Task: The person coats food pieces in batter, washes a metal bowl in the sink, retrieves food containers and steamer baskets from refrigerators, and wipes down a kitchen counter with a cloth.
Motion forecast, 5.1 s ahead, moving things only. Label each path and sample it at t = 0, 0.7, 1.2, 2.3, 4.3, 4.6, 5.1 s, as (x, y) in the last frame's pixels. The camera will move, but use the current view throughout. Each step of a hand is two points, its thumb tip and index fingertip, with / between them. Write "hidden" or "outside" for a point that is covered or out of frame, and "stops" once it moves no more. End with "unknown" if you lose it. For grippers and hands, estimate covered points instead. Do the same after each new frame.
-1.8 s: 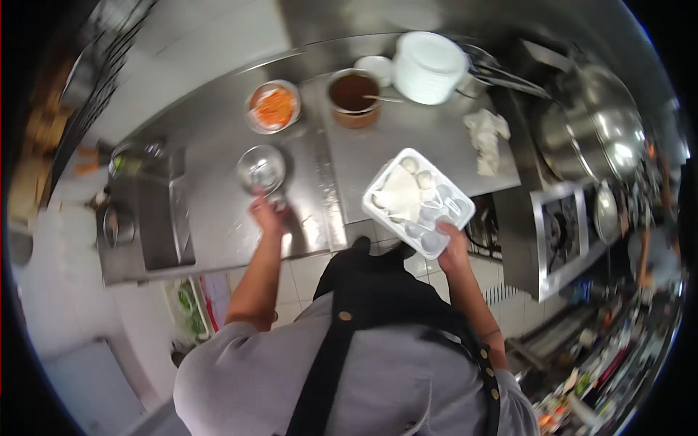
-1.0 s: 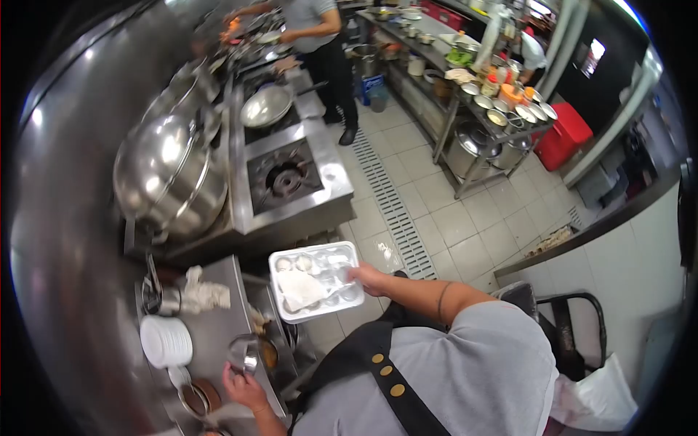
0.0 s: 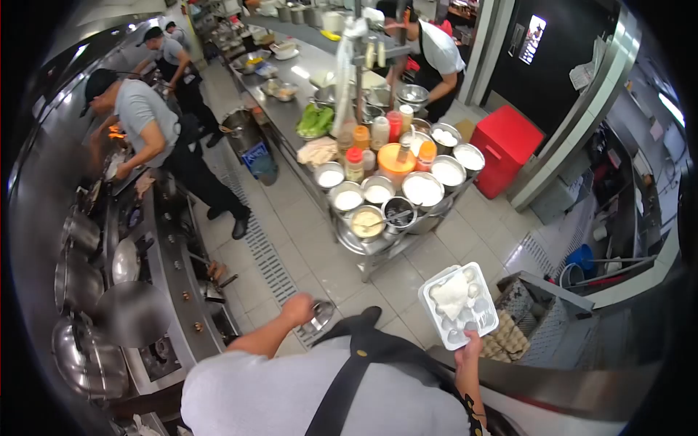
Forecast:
white plastic dumpling tray with wrappers: (460, 304) (546, 205) (536, 150) (455, 79) (326, 15) (322, 13) (309, 13)
small steel bowl: (316, 317) (469, 129) (407, 96) (410, 77) hidden hidden hidden
left hand: (309, 311)/(309, 307) (460, 126)/(454, 130) (414, 97)/(407, 102) (416, 59)/(413, 57) (292, 40)/(290, 42) (292, 27)/(291, 29) (291, 32)/(290, 34)
right hand: (465, 330)/(468, 317) (554, 221)/(550, 218) (546, 160)/(542, 160) (467, 79)/(462, 83) (331, 15)/(331, 16) (326, 12)/(327, 14) (313, 11)/(313, 13)

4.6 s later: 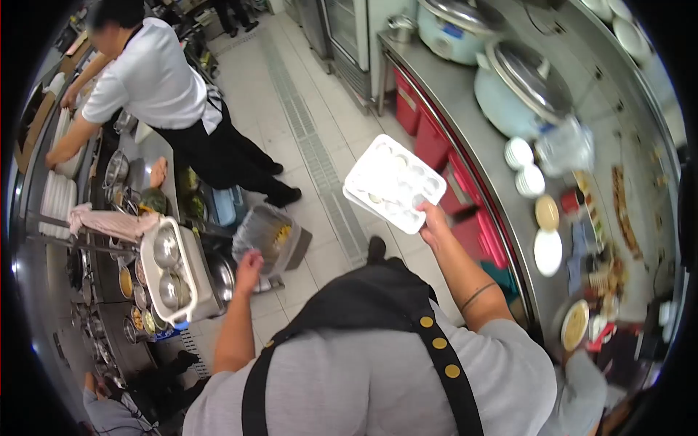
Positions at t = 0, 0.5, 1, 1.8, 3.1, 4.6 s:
white plastic dumpling tray with wrappers: (395, 183) (340, 87) (312, 39) (304, 8) outside outside
solid refrigerator door: (311, 27) (311, 27) (311, 27) outside outside outside
left hand: (261, 261)/(260, 255) (270, 204)/(271, 204) outside outside outside outside
right hand: (418, 206)/(415, 193) (357, 95)/(358, 92) (327, 40)/(327, 39) (304, 10)/(310, 11) outside outside

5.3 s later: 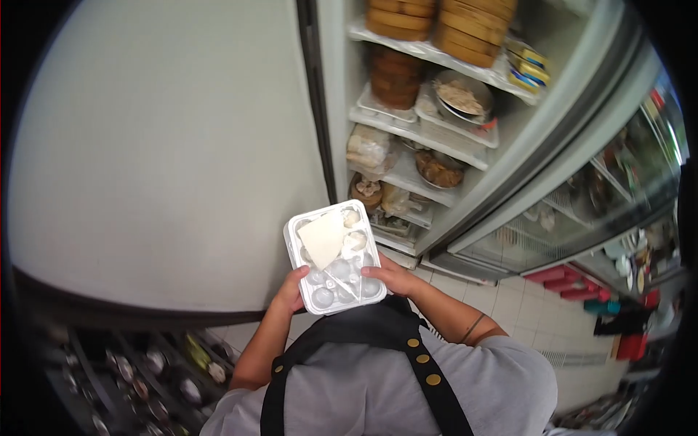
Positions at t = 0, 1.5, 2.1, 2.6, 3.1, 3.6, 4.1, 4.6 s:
white plastic dumpling tray with wrappers: (335, 256) outside hidden hidden hidden hidden hidden hidden
stack of dark bamboo steamers with dumplings: (395, 78) (395, 78) (395, 78) (400, 64) (393, 65) (383, 70) (354, 122) (350, 152)
white lidded plastic tray: (385, 107) (385, 107) (385, 107) (385, 107) (387, 92) (389, 78) (390, 66) (376, 58)
left hand: (305, 269)/(320, 261) outside (353, 164)/(346, 155) (378, 45)/(384, 54) (371, 54)/(372, 57) (361, 79)/(373, 77) (328, 130)/(344, 125) (315, 162)/(333, 155)
right hand: (362, 270)/(353, 247) (348, 235)/(336, 229) (408, 99)/(417, 84) (394, 65)/(420, 64) (390, 74)/(416, 67) (395, 76)/(408, 63) (393, 86)/(390, 83) (391, 70)/(382, 58)

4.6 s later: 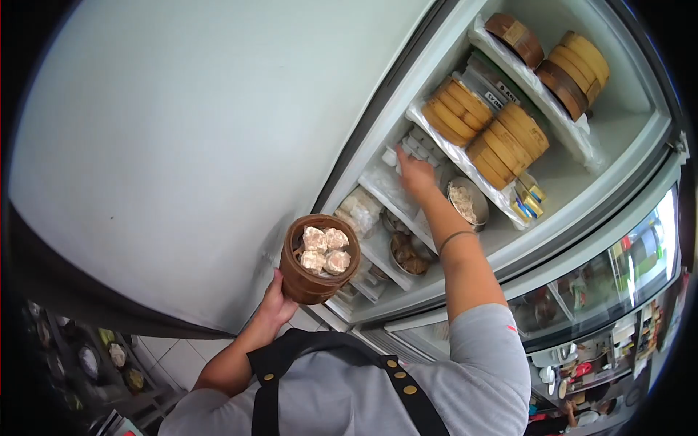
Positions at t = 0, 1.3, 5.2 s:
stack of dark bamboo steamers with dumplings: (318, 259) (297, 330) hidden
left hand: (274, 269)/(297, 261) (263, 349)/(273, 334) unknown
right hand: (405, 171)/(400, 151) (408, 155)/(406, 143) outside

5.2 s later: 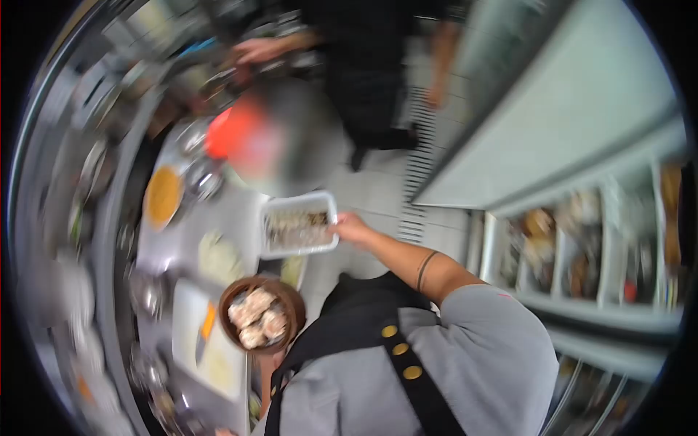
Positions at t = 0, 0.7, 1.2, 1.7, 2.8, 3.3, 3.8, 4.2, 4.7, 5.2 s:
stack of dark bamboo steamers with dumplings: hidden hidden hidden (305, 296) (283, 280) (303, 282) (395, 306) (413, 250) (375, 277) (448, 302)
white plastic basket of seafood: (299, 225) (674, 230) (683, 212) (676, 191) (676, 191) (676, 191) (676, 191) (680, 192) (664, 261) outside
right hand: (327, 232)/(325, 229) (644, 236)/(640, 218) (678, 162)/(669, 152) (291, 358)/(382, 315) (252, 333)/(288, 336) (274, 344)/(325, 340) (333, 369)/(479, 371) unknown

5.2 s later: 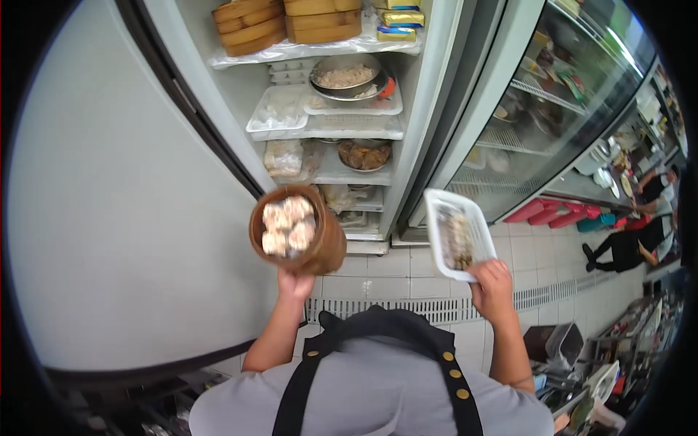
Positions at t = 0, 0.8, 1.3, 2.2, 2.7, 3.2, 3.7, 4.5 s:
solid refrigerator door: (120, 223) (120, 223) (120, 223) (120, 223) (120, 223) (120, 223) (120, 223) (222, 231)
stack of dark bamboo steamers with dumplings: (297, 231) (266, 108) (272, 96) (274, 93) (273, 91) (279, 90) stops
white plastic basket of seafood: (460, 234) (481, 254) (456, 235) (432, 226) (430, 223) (415, 228) (436, 242) (539, 300)
left hand: (279, 248)/(293, 231) (247, 137)/(259, 122) (258, 116)/(268, 115) (265, 118)/(267, 113) (264, 115)/(264, 109) (271, 115)/(257, 112) (287, 333)/(286, 333) (339, 305)/(324, 309)
right hand: (476, 280)/(471, 273) (491, 295)/(492, 289) (468, 277)/(467, 272) (447, 268)/(441, 262) (443, 263)/(438, 257) (434, 269)/(426, 261) (446, 278)/(445, 271) (531, 332)/(536, 328)

